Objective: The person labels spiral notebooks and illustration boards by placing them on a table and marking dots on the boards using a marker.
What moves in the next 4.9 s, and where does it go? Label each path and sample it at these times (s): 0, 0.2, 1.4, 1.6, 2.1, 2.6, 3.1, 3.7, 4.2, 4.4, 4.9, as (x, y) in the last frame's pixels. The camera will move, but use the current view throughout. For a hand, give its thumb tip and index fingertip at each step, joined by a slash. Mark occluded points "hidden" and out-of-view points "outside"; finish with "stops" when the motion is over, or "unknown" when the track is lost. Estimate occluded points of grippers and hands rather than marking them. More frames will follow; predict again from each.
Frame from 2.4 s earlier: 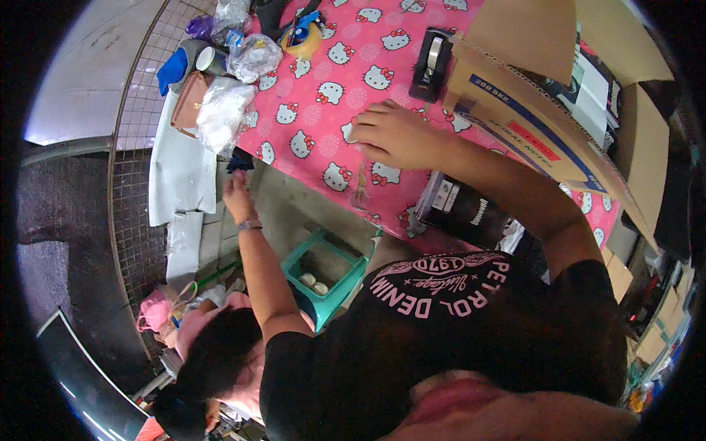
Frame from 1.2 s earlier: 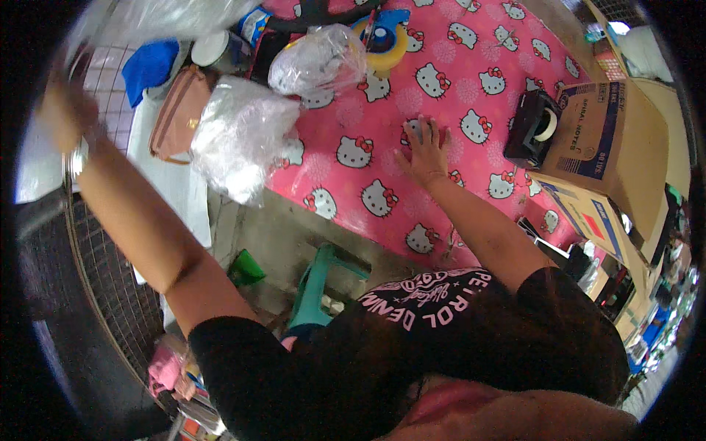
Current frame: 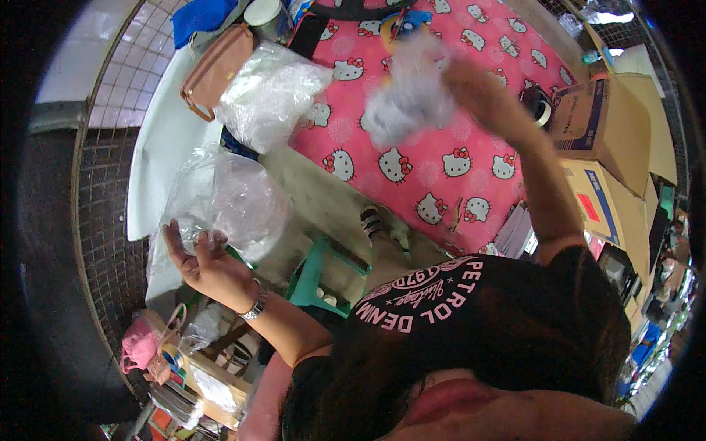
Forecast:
empty clear plastic bag: (226, 207) (318, 111) (323, 231) (308, 211) (385, 159) hidden hidden hidden hidden hidden hidden
clear bag of white and yellow labels: (406, 97) (460, 182) (493, 171) (493, 171) (493, 171) (493, 171) (493, 171) (487, 180) (506, 131) (513, 147) (547, 184)
left hand: (203, 235)/(169, 224) (222, 180)/(184, 157) (297, 249)/(286, 244) (327, 211)/(321, 206) (403, 156)/(399, 156) (412, 174)/(412, 171) (328, 201)/(326, 199) (506, 198)/(508, 179) (496, 114)/(508, 99) (499, 135)/(513, 116) (534, 175)/(538, 164)
right hand: (450, 93)/(448, 87) (478, 202)/(476, 195) (339, 235)/(321, 223) (382, 193)/(364, 179) (390, 199)/(377, 186) (383, 200)/(369, 186) (372, 197)/(357, 181) (505, 186)/(503, 174) (515, 150)/(523, 120) (519, 165)/(522, 139) (582, 255)/(588, 245)

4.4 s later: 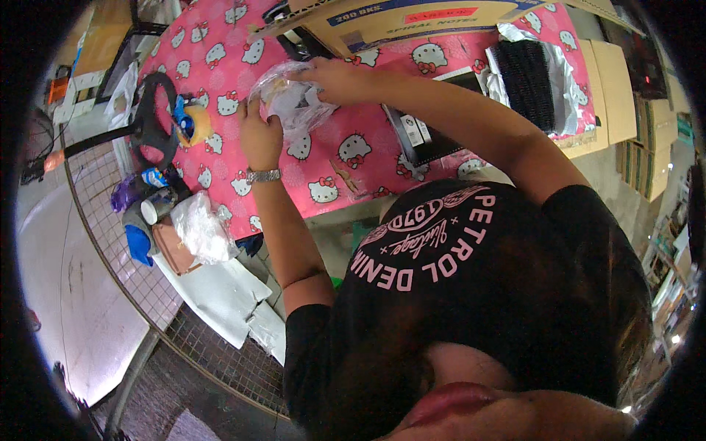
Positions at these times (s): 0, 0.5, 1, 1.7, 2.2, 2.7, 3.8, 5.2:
clear bag of white and yellow labels: (291, 99) (331, 93) (287, 111) (301, 103) stops
stack of black notebooks: (436, 123) (436, 123) (436, 123) (436, 123) (436, 123) (436, 123) (436, 123) (457, 114)
Warriors notebook: (438, 119) (438, 119) (438, 119) (438, 119) (438, 119) (438, 119) (438, 119) (458, 111)
green plastic stool: (365, 232) (365, 232) (365, 232) (435, 230) (433, 191) (431, 173) stops
left hand: (268, 116)/(256, 91) (315, 104)/(307, 91) (296, 124)/(288, 116) (437, 213)/(425, 210) (419, 218)/(408, 215) (404, 211)/(394, 207) (437, 154)/(429, 143) (419, 122)/(407, 115)
right hand: (321, 94)/(294, 77) (497, 78)/(488, 59) (586, 103)/(584, 88) (606, 112)/(601, 105) (564, 123)/(565, 108) (563, 118)/(566, 106) (569, 106)/(572, 98) (477, 61)/(465, 62)

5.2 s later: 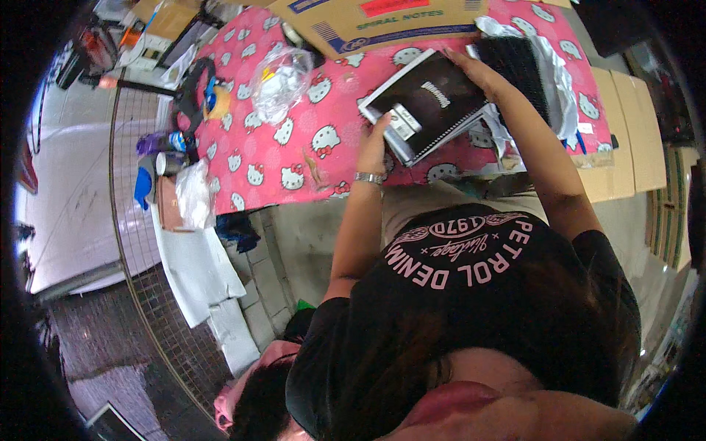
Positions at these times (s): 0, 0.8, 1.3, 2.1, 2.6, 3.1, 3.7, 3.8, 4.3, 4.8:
clear plastic jar: (173, 163) (173, 163) (169, 157) (177, 166) (190, 146) (177, 161) (246, 176) (248, 179) (314, 179) (322, 156)
white jar lid: (161, 163) (161, 163) (158, 158) (168, 167) (192, 138) (173, 157) (245, 158) (247, 157) (338, 172) (421, 126)
left hand: (386, 115)/(384, 115) (341, 112)/(355, 115) (180, 154)/(175, 159) (173, 161)/(164, 171) (191, 141)/(176, 149) (171, 159)/(164, 167) (238, 174)/(232, 159) (235, 188)/(237, 165) (270, 171)/(299, 144) (275, 164)/(305, 145)
right hand: (448, 53)/(444, 64) (444, 45)/(452, 29) (293, 191)/(273, 187) (290, 193)/(272, 187) (297, 194)/(279, 187) (291, 199)/(273, 193) (265, 175)/(215, 172) (271, 183)/(220, 161) (375, 201)/(318, 208) (385, 134)/(374, 106)

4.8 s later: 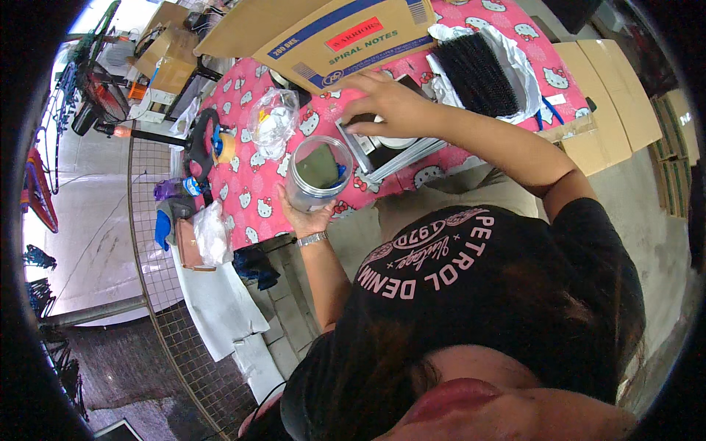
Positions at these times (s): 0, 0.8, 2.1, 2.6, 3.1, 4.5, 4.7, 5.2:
clear plastic jar: (317, 176) (325, 160) (240, 203) (176, 217) (243, 164) stops
white jar lid: (395, 132) (400, 122) (209, 187) (168, 212) (233, 162) stops
Warriors notebook: (386, 130) (386, 130) (386, 130) (386, 130) (386, 130) (386, 130) (386, 130) (407, 115)
dark green pad: (317, 168) (485, 69) hidden hidden hidden (478, 72) (497, 69) (569, 87)
left hand: (275, 187)/(301, 170) (267, 197)/(287, 181) (247, 222)/(232, 225) (259, 214)/(249, 226) (259, 214)/(249, 226) (310, 126)/(319, 127) (359, 107)/(346, 95) (416, 144)/(413, 120)
right hand: (357, 140)/(343, 119) (479, 67)/(483, 51) (223, 204)/(218, 178) (187, 209)/(184, 180) (185, 214)/(176, 205) (533, 80)/(533, 70) (497, 78)/(497, 63) (559, 71)/(561, 73)

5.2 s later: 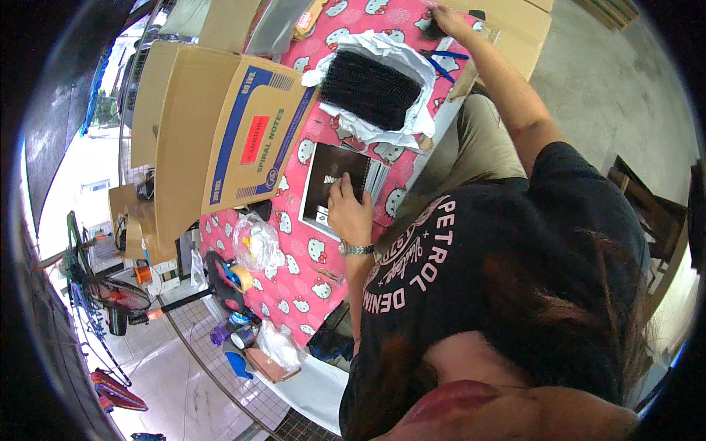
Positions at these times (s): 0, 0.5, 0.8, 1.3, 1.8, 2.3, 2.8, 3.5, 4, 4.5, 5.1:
Warriors notebook: (334, 187) (321, 197) (316, 198) (320, 210) (324, 215) (327, 213) (327, 208) (329, 217) stops
dark green pad: (434, 29) (429, 47) (429, 47) (429, 47) (429, 47) (429, 47) (429, 47) (417, 52) (316, 169) (312, 173) (298, 195)
black spiral binding coil: hidden hidden hidden (320, 109) (331, 173) (329, 182) (325, 187) (331, 196) (321, 204) (317, 205) (312, 213)
left hand: (360, 201)/(343, 186) (302, 204)/(294, 200) (301, 199)/(291, 196) (316, 206)/(305, 212) (321, 200)/(312, 206) (327, 200)/(319, 198) (326, 195)/(316, 190) (329, 197)/(317, 190) (330, 205)/(305, 218) (330, 204)/(305, 213) (322, 214)/(295, 222)
right hand: (415, 24)/(420, 23) (351, 85)/(352, 78) (351, 91)/(350, 87) (330, 103)/(312, 101) (334, 175)/(319, 174) (338, 178)/(326, 179) (335, 186)/(319, 180) (423, 49)/(420, 42) (324, 148)/(315, 147) (312, 174)/(304, 176) (303, 194)/(295, 198)

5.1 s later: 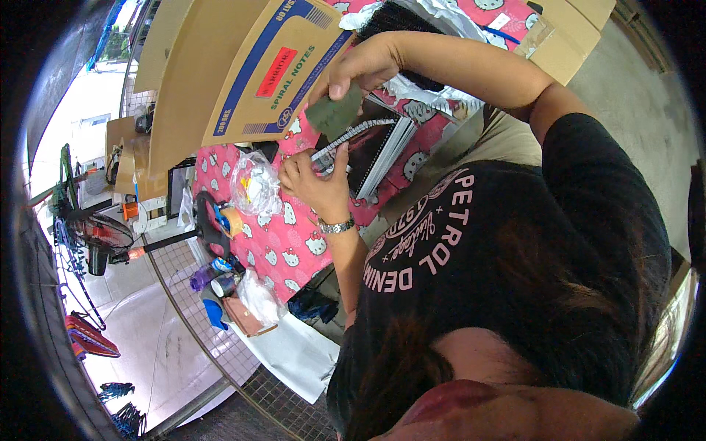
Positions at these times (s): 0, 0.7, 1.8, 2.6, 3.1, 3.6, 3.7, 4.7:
Warriors notebook: (353, 148) (352, 143) (351, 132) (352, 126) (342, 114) (347, 120) (349, 119) (348, 114)
dark green pad: (334, 112) (328, 123) (314, 117) (312, 121) (398, 38) (391, 40) stops
blue-handled pliers: (499, 35) (499, 35) (499, 35) (499, 35) (499, 35) (488, 34) (492, 30) (349, 176)
black spiral binding coil: (336, 141) (335, 134) (339, 125) (340, 123) (312, 108) (314, 117) (317, 112) (327, 118)
left hand: (345, 146)/(313, 149) (344, 140)/(310, 145) (319, 150)/(308, 154) (320, 147)/(302, 149) (301, 156)/(291, 155) (315, 161)/(307, 158) (313, 163)/(317, 164) (327, 164)/(319, 158)
right hand: (337, 115)/(321, 120) (326, 122)/(308, 123) (314, 117)/(301, 125) (302, 122)/(295, 127) (400, 50)/(393, 37) (485, 49)/(491, 27) (489, 37)/(499, 21) (385, 186)/(343, 160)

